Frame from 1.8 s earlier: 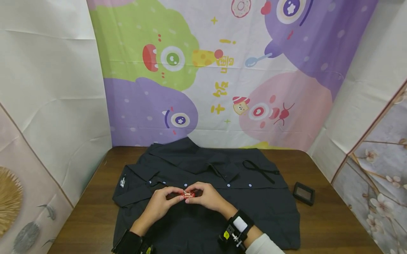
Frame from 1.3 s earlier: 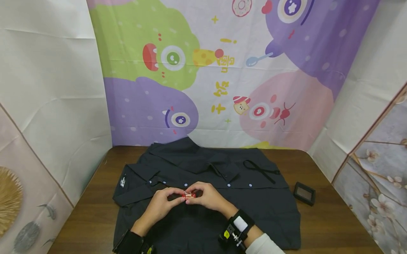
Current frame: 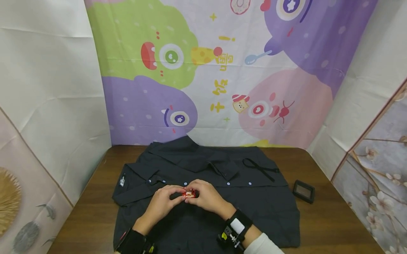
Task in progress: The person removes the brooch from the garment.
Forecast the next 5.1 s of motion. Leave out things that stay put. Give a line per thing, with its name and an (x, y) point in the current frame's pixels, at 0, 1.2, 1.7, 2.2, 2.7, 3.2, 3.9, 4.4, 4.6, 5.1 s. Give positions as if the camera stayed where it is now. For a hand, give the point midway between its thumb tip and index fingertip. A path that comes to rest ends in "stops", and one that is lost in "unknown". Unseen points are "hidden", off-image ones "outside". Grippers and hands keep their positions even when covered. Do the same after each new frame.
round red brooch: (189, 194) (190, 192) (192, 191) (192, 190) (195, 189) (196, 188) (199, 188) (201, 187) (204, 186) (207, 186)
left hand: (185, 191) (185, 189) (186, 187) (186, 187) (184, 187) (182, 187) (180, 184) stops
right hand: (184, 192) (186, 191) (187, 189) (188, 189) (191, 187) (191, 187) (194, 186) (196, 186) (198, 185) (201, 185)

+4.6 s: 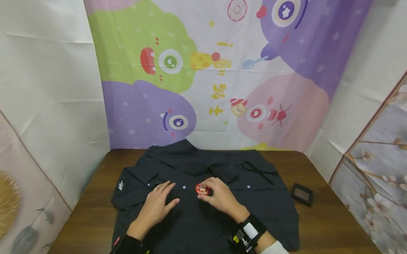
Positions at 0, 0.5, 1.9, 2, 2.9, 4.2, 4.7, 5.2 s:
round red brooch: (202, 189) (206, 189) (216, 185) (216, 185) (224, 183) (232, 181) (234, 182) (235, 181)
right hand: (197, 188) (200, 188) (209, 183) (210, 183) (218, 181) (225, 180) (227, 180) (229, 180)

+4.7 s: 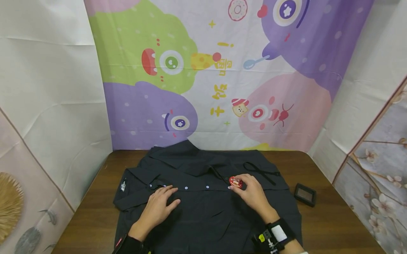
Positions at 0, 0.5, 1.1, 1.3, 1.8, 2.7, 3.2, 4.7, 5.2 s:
round red brooch: (236, 182) (237, 182) (239, 184) (240, 183) (243, 181) (249, 180) (253, 180) (266, 182) (273, 182)
right hand: (229, 180) (231, 180) (233, 181) (233, 181) (236, 179) (242, 177) (245, 178) (258, 179) (264, 179)

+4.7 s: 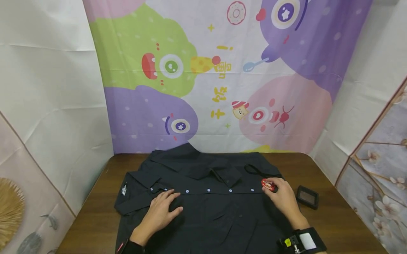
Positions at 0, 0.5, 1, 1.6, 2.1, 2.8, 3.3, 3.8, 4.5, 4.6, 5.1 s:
round red brooch: (268, 185) (274, 185) (279, 184) (285, 186) (292, 187) (298, 189) (301, 191) (309, 192) stops
right hand: (259, 181) (266, 181) (271, 181) (276, 182) (283, 184) (288, 187) (292, 189) (299, 190) stops

